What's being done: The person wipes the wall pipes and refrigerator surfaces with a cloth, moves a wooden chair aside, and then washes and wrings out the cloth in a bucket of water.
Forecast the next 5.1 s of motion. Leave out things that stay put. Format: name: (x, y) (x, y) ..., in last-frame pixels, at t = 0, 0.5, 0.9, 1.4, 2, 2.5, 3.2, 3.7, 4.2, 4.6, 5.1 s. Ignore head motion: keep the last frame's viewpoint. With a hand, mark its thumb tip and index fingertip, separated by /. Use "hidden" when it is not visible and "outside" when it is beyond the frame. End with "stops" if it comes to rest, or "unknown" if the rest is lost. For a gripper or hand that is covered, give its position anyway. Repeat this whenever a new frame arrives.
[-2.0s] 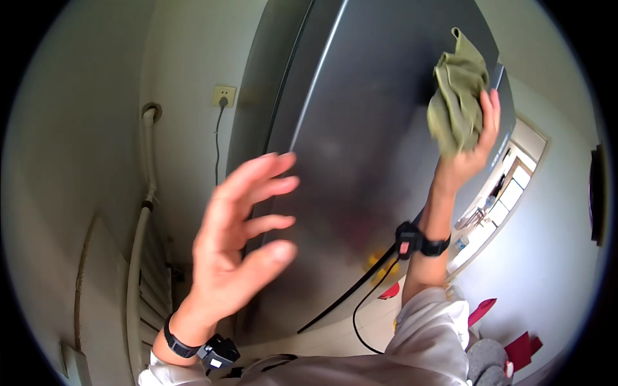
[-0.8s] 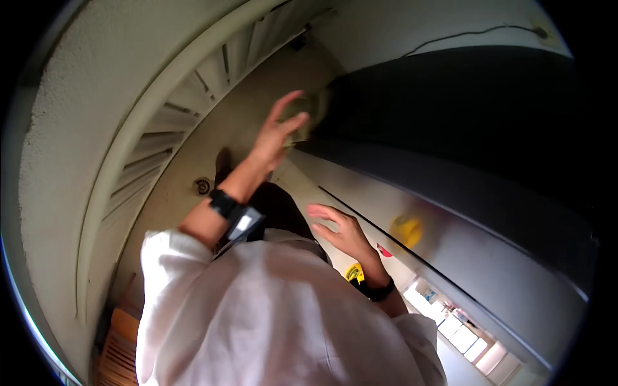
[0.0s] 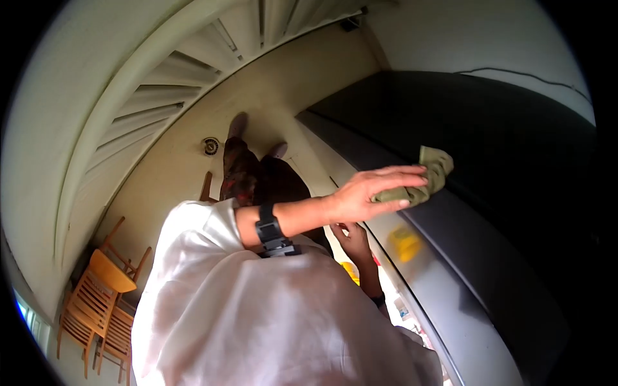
olive green cloth: (425, 178) (347, 143) (345, 143) (296, 136) (325, 154) (348, 173) (342, 223) (325, 248) (313, 261) (303, 254) (298, 251)
wooden slat-back chair: (206, 188) (206, 188) (206, 188) (206, 188) (206, 188) (206, 188) (206, 188) (251, 239) (237, 223) (232, 226) (222, 246)
left hand: (402, 195)/(416, 173) (357, 153)/(356, 141) (348, 154)/(350, 139) (307, 141)/(301, 127) (332, 158)/(329, 141) (346, 174)/(349, 174) (342, 224)/(342, 226) (325, 250)/(323, 250) (312, 264)/(311, 263) (302, 256)/(301, 256) (297, 254)/(297, 253)
right hand: (333, 225)/(335, 213) (324, 217)/(325, 205) (321, 210)/(322, 198) (343, 214)/(345, 199) (342, 242)/(346, 233) (319, 205)/(317, 205) (277, 225)/(273, 230) (234, 251)/(227, 261) (217, 229)/(209, 219) (212, 233)/(207, 222) (195, 250)/(188, 241)

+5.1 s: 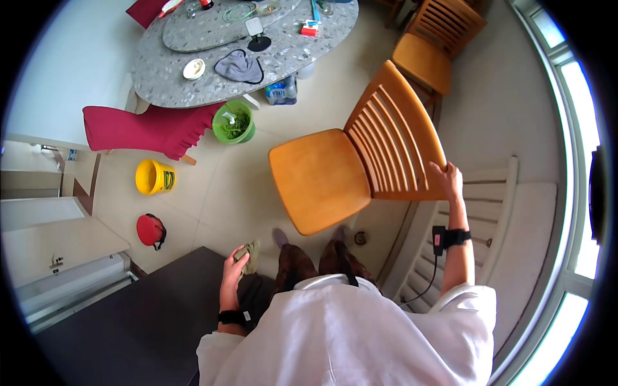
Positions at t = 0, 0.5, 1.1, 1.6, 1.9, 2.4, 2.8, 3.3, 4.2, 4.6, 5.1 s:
olive green cloth: (249, 257) (265, 263) (274, 232) (278, 235) (312, 234) (312, 235) (323, 218) (332, 234) (299, 212) (312, 196) (327, 204)
wooden slat-back chair: (357, 159) (361, 131) (364, 124) (374, 113) (383, 116) (390, 122) (400, 128) (405, 120) (390, 124) (390, 122) (400, 140)
left hand: (249, 254)/(246, 247) (266, 260)/(262, 253) (275, 227)/(271, 222) (280, 227)/(276, 222) (312, 228)/(308, 226) (311, 225)/(307, 221) (322, 212)/(317, 208) (330, 230)/(325, 226) (301, 209)/(297, 205) (313, 190)/(307, 188) (329, 198)/(322, 194)
right hand: (432, 164)/(441, 168) (428, 111)/(438, 111) (441, 111)/(451, 108) (451, 90)/(459, 93) (448, 89)/(456, 92) (448, 87)/(455, 88) (466, 105)/(472, 111) (467, 84)/(472, 87) (458, 83)/(463, 84) (455, 82)/(462, 84) (474, 113)/(480, 115)

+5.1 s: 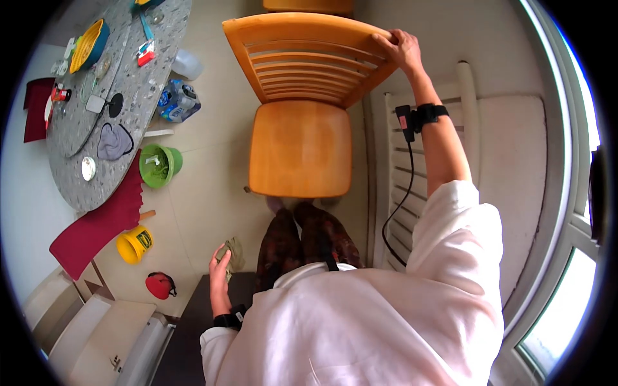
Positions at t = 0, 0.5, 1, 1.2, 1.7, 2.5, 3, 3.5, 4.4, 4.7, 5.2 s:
olive green cloth: (233, 256) (237, 192) (281, 214) (250, 214) (300, 298) (254, 233) (286, 208) (322, 243) (260, 326) (239, 348) (210, 349)
wooden slat-back chair: (305, 103) (313, 108) (313, 108) (313, 108) (313, 108) (313, 108) (310, 99) (315, 99) (318, 135) (318, 135) hidden
left hand: (229, 252)/(225, 245) (242, 199)/(229, 179) (235, 194)/(245, 176) (246, 194)/(258, 170) (293, 296)/(307, 282) (235, 83)/(250, 46) (298, 27)/(315, 0) (308, 26)/(327, 6) (258, 317)/(266, 316) (232, 350)/(245, 352) (217, 355)/(219, 355)
right hand: (374, 38)/(389, 34) (356, 120)/(356, 110) (290, 214)/(287, 205) (263, 222)/(268, 204) (318, 290)/(319, 276) (281, 254)/(270, 223) (304, 240)/(312, 205) (324, 288)/(344, 253) (258, 332)/(262, 326) (237, 345)/(242, 341) (201, 345)/(203, 339)

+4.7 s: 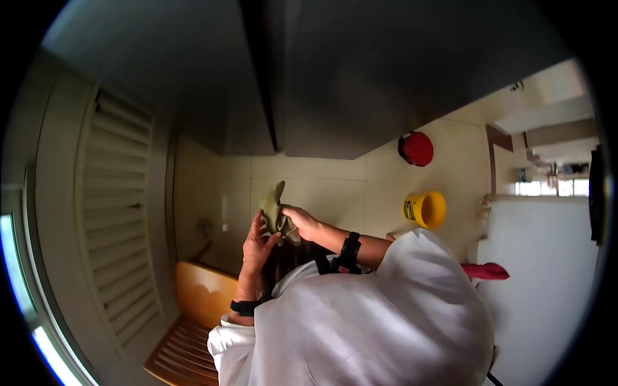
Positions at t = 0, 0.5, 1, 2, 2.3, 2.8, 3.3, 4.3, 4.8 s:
olive green cloth: (275, 210) (342, 182) (436, 195) (373, 132) (317, 89) (316, 74) (308, 66) (320, 20) (370, 26)
left hand: (278, 234)/(263, 213) (332, 179)/(332, 170) (435, 185)/(431, 181) (342, 148)/(347, 144) (241, 135)/(248, 130) (195, 157)/(200, 155) (192, 164)/(196, 161) (201, 153)/(205, 151) (193, 156)/(197, 154)
right hand: (280, 208)/(272, 210) (354, 190)/(349, 191) (438, 204)/(436, 208) (374, 138)/(382, 135) (312, 89)/(326, 89) (311, 67)/(325, 68) (304, 68)/(314, 66) (315, 37)/(330, 27) (359, 34)/(374, 35)

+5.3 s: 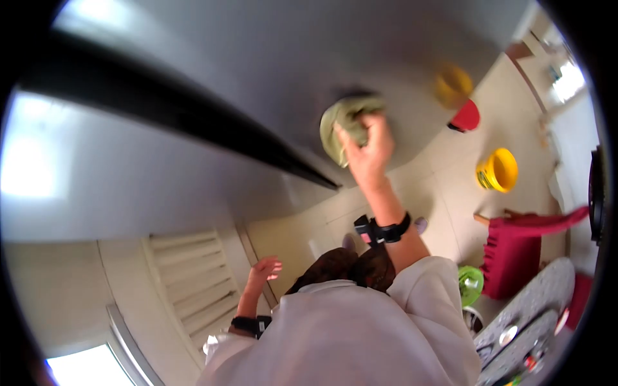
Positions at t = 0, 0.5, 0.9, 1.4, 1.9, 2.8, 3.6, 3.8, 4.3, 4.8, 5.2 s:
olive green cloth: (348, 125) (314, 171) (273, 181) (117, 94) (313, 201) (255, 238) outside (375, 86) (470, 143) (451, 126) (429, 79)
left hand: (273, 264)/(276, 258) (282, 270)/(285, 262) (283, 269)/(285, 260) (282, 252)/(286, 241) (291, 262)/(285, 246) (271, 255)/(267, 249) (325, 57)/(282, 24) (367, 115)/(374, 110) (449, 152)/(448, 143) (409, 184)/(416, 153) (297, 228)/(298, 204)
right hand: (341, 134)/(358, 125) (305, 170)/(319, 164) (276, 179)/(277, 169) (148, 133)/(121, 84) (313, 202)/(319, 189) (343, 226)/(337, 217) (468, 181)/(464, 172) (451, 190)/(448, 179) (491, 203)/(488, 197) (455, 122)/(445, 125) (418, 83)/(431, 72)

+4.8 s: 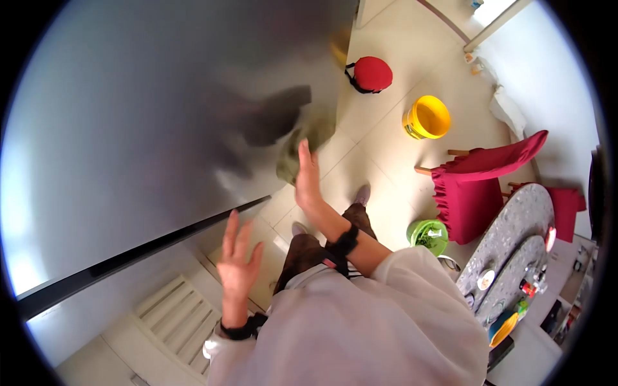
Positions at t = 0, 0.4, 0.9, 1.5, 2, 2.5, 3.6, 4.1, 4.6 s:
olive green cloth: (304, 145) (233, 138) (265, 103) (279, 169) (439, 75) (439, 84) (427, 105) (421, 97) (426, 93)
left hand: (258, 244)/(250, 221) (205, 292)/(197, 277) (218, 274)/(215, 259) (284, 233)/(284, 220) (433, 85)/(419, 81) (437, 71)/(431, 73) (413, 91)/(409, 90) (417, 89)/(414, 89) (428, 93)/(423, 95)
right hand: (302, 145)/(303, 141) (219, 155)/(236, 124) (249, 122)/(271, 96) (294, 149)/(285, 153) (449, 72)/(439, 68) (446, 90)/(444, 88) (422, 107)/(422, 106) (425, 98)/(425, 96) (432, 96)/(431, 96)

